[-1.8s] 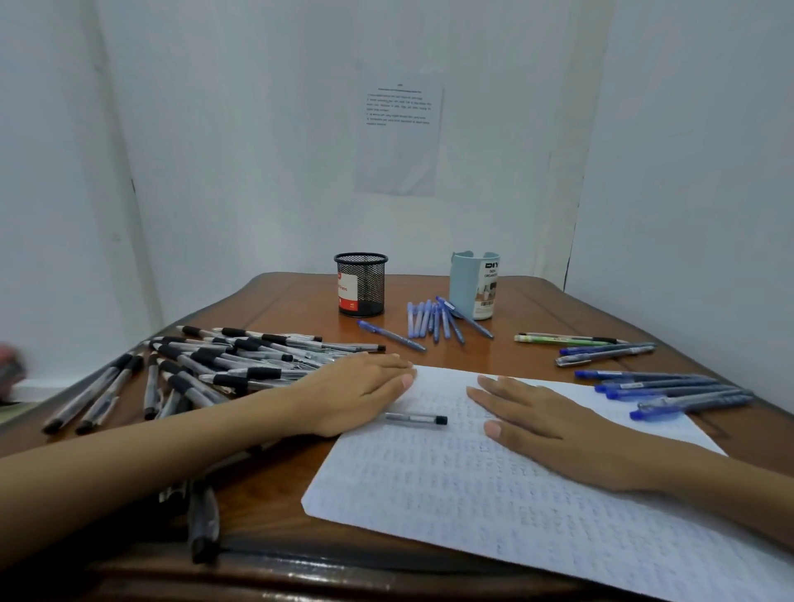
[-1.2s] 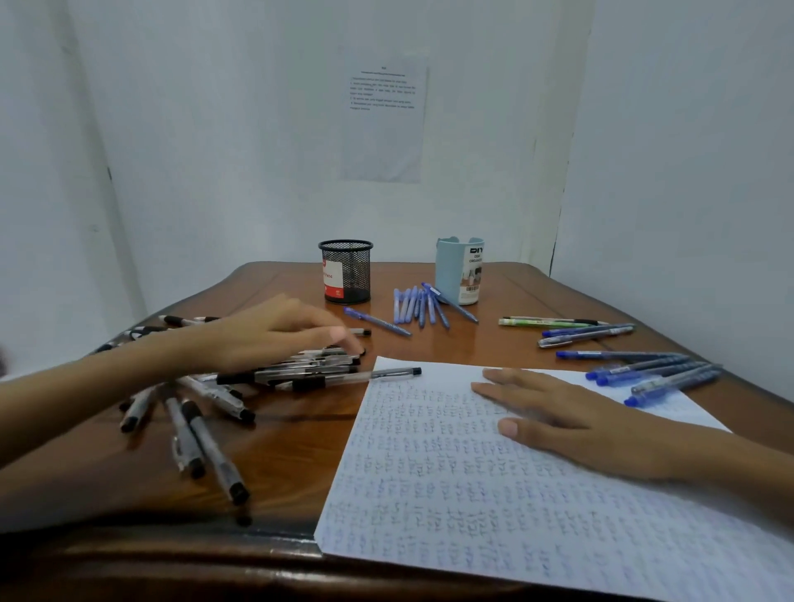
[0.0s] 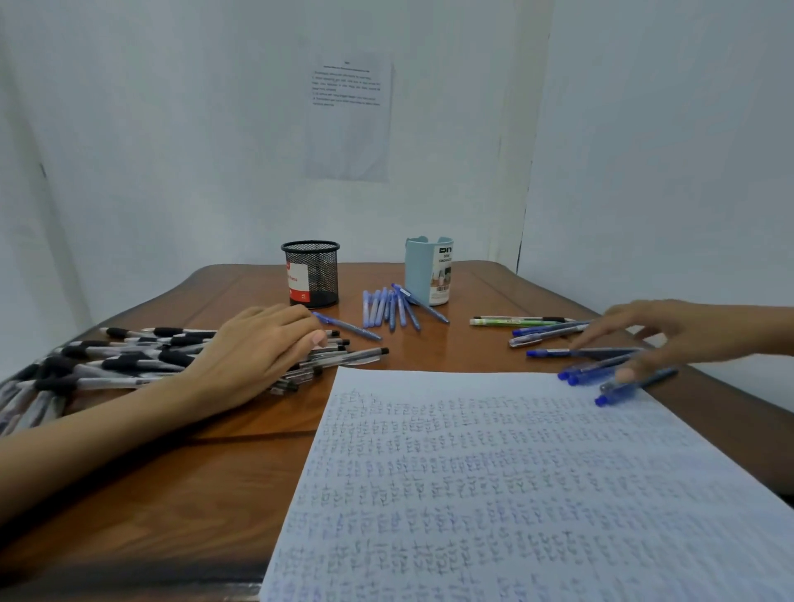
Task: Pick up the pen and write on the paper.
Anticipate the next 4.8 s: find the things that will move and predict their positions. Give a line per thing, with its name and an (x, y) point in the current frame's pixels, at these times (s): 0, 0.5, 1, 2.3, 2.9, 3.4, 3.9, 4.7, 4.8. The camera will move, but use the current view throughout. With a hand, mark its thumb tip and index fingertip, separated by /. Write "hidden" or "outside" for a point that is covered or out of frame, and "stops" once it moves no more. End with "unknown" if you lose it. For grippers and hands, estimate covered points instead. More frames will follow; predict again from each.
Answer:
handwritten sheet of paper: (509, 472) (501, 467) (496, 459) (474, 453) (509, 455) (501, 453) stops
blue retractable pen: (636, 386) (564, 363) (491, 349) (384, 323) (389, 302) (371, 321) stops
clear pen with black grip: (335, 360) (351, 354) (344, 355) hidden hidden hidden hidden hidden hidden
left hand: (321, 328)/(326, 338) (337, 365)/(356, 360) (335, 365)/(350, 371) (323, 385)/(332, 325) (348, 397)/(341, 328) (343, 402)/(343, 322) stops
right hand: (624, 376)/(562, 344) (589, 365)/(543, 335) (493, 356)/(476, 341) (369, 288)/(378, 298) (337, 305)/(356, 325) (334, 345)/(361, 358) (340, 351)/(364, 358) stops

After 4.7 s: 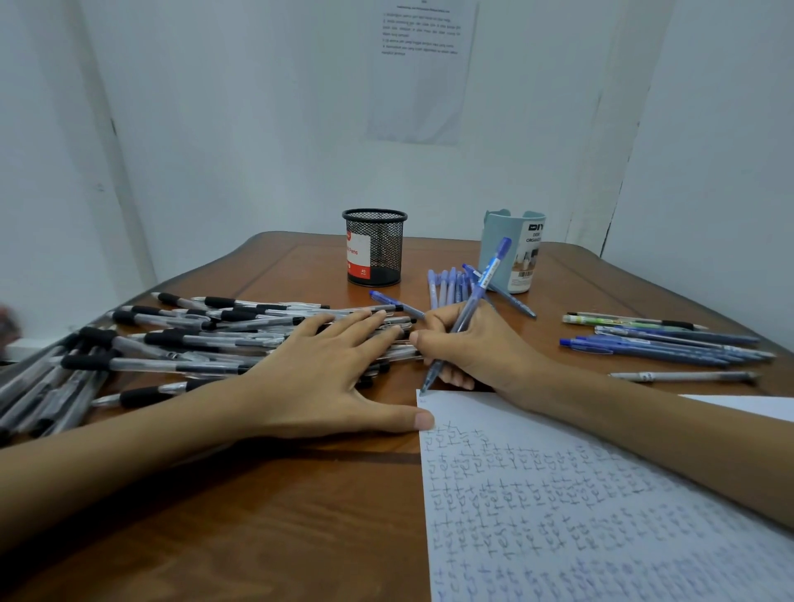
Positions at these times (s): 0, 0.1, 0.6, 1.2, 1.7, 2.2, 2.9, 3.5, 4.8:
blue retractable pen: (466, 315) (467, 315) (469, 311) (515, 296) (505, 291) (478, 285) (497, 292) (497, 292) hidden
blue retractable pen: hidden hidden hidden hidden hidden hidden (633, 333) (536, 253) (477, 315)
right hand: (409, 340)/(435, 357) (412, 341)/(439, 356) (411, 337)/(438, 355) (480, 255)/(464, 274) (476, 260)/(466, 290) (471, 287)/(472, 266) (583, 332)/(574, 327) (513, 221)/(500, 176) (398, 333)/(455, 350)

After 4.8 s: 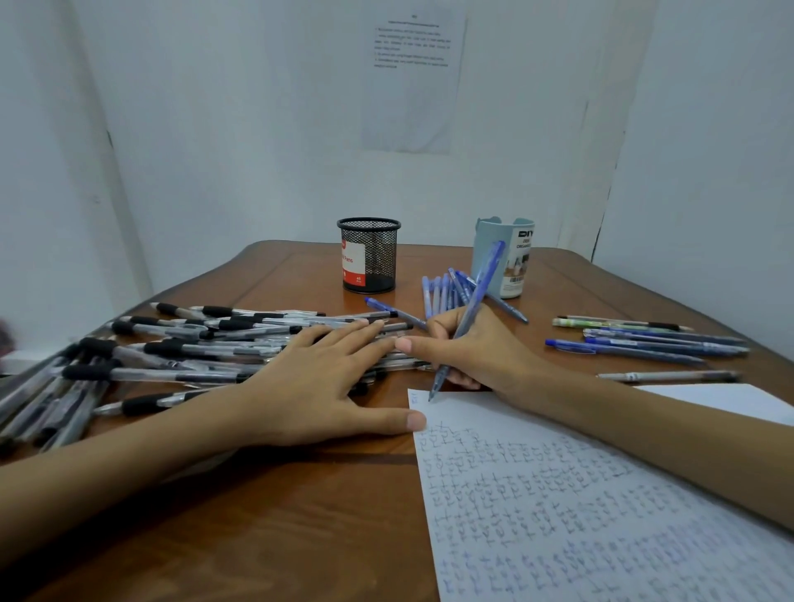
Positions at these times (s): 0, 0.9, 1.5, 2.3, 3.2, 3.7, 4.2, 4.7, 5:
handwritten sheet of paper: (602, 490) (602, 490) (602, 490) (602, 490) (602, 490) (602, 490) (602, 490) (661, 509) (654, 508)
blue retractable pen: (468, 320) (467, 319) (470, 315) (494, 301) (478, 283) (451, 297) (407, 325) stops
white pen: (667, 376) (667, 376) (667, 376) (667, 376) (667, 376) (667, 376) (701, 391) (711, 390) (658, 266)
left hand: (414, 422)/(416, 319) (412, 420)/(417, 320) (415, 419)/(418, 321) (416, 420)/(416, 324) (418, 420)/(416, 322) (418, 417)/(419, 320) (414, 417)/(427, 332) (439, 421)/(463, 409) (433, 436)/(454, 423)
right hand: (392, 338)/(447, 354) (404, 342)/(442, 355) (410, 342)/(442, 354) (454, 255)/(447, 277) (456, 285)/(453, 301) (462, 284)/(464, 273) (647, 391)/(629, 377) (617, 373)/(616, 370) (567, 221)/(581, 233)

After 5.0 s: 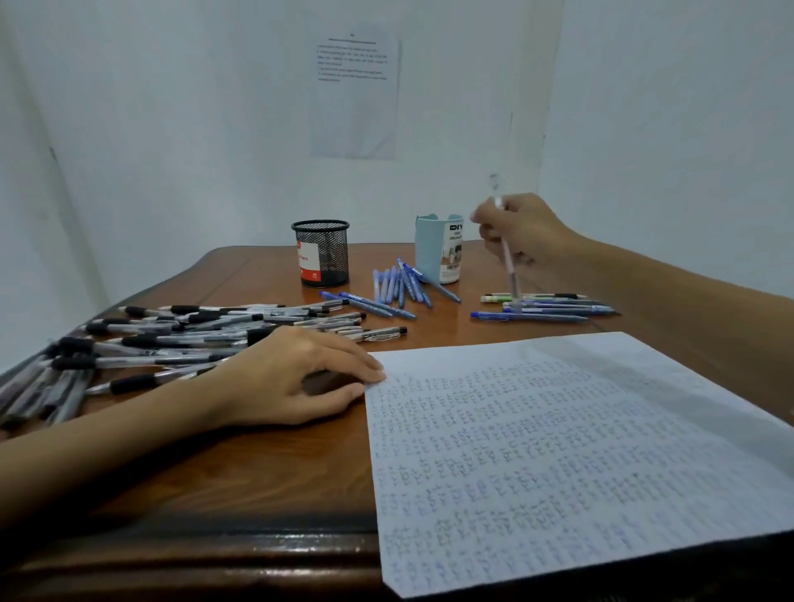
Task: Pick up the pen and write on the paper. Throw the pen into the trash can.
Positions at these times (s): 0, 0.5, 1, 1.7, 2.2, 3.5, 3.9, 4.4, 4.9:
handwritten sheet of paper: (546, 428) (528, 452) (525, 450) (518, 445) stops
white pen: (506, 242) (414, 287) (405, 299) (407, 293) (409, 290) (379, 311) outside hidden hidden
left hand: (369, 382)/(390, 376) (365, 374)/(382, 373) (361, 370)/(380, 372) (363, 368)/(382, 372) (364, 367)/(381, 371) (290, 302)/(297, 312) outside unknown
right hand: (472, 215)/(480, 224) (375, 274)/(373, 296) (355, 309)/(393, 323) (371, 311)/(393, 323) (370, 306)/(392, 322) (322, 317)/(314, 291) outside unknown

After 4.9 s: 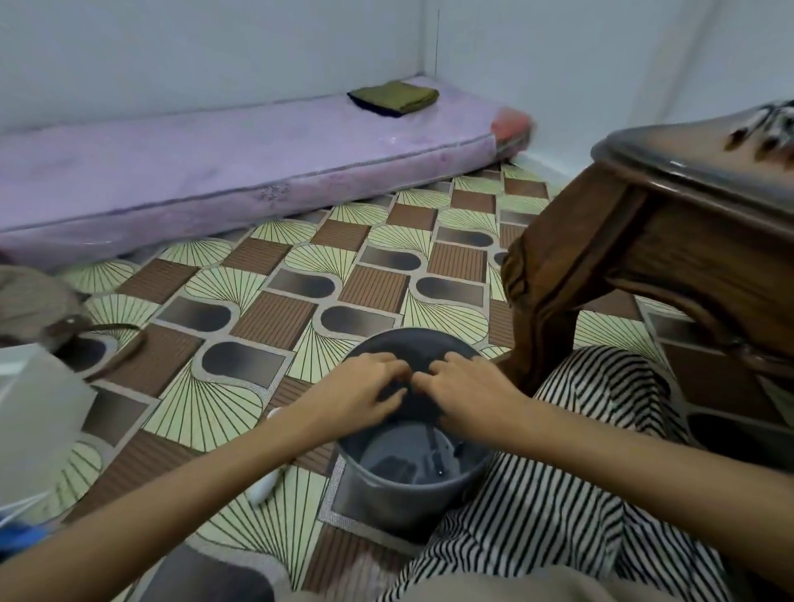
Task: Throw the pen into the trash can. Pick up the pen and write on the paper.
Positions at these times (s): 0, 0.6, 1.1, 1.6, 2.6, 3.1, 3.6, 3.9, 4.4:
left hand: (406, 391)/(406, 381) (461, 221)/(458, 224) outside outside outside outside outside outside outside
right hand: (424, 395)/(404, 363) (518, 199)/(505, 186) outside unknown

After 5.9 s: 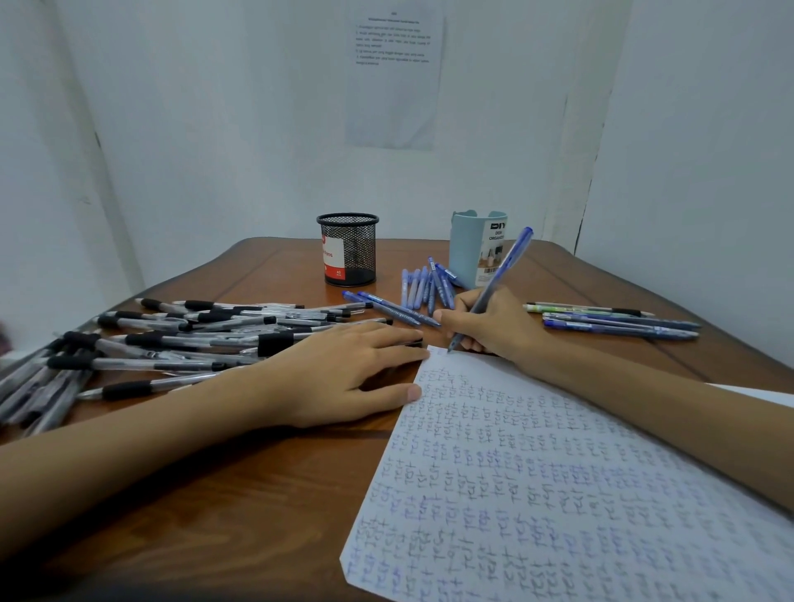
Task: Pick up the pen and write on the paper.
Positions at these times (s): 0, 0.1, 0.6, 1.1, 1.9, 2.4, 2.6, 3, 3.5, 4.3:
blue retractable pen: (490, 289) (490, 290) (492, 287) (502, 277) (492, 297) (472, 301) (462, 290) (438, 279) (411, 295) (411, 295)
right hand: (432, 309)/(454, 331) (433, 311)/(453, 332) (433, 311)/(453, 330) (431, 287)/(455, 319) (464, 269)/(454, 288) (442, 291)/(442, 302) (452, 305)/(445, 297) (432, 292)/(434, 271) (546, 308)/(548, 301) (534, 311)/(534, 307)

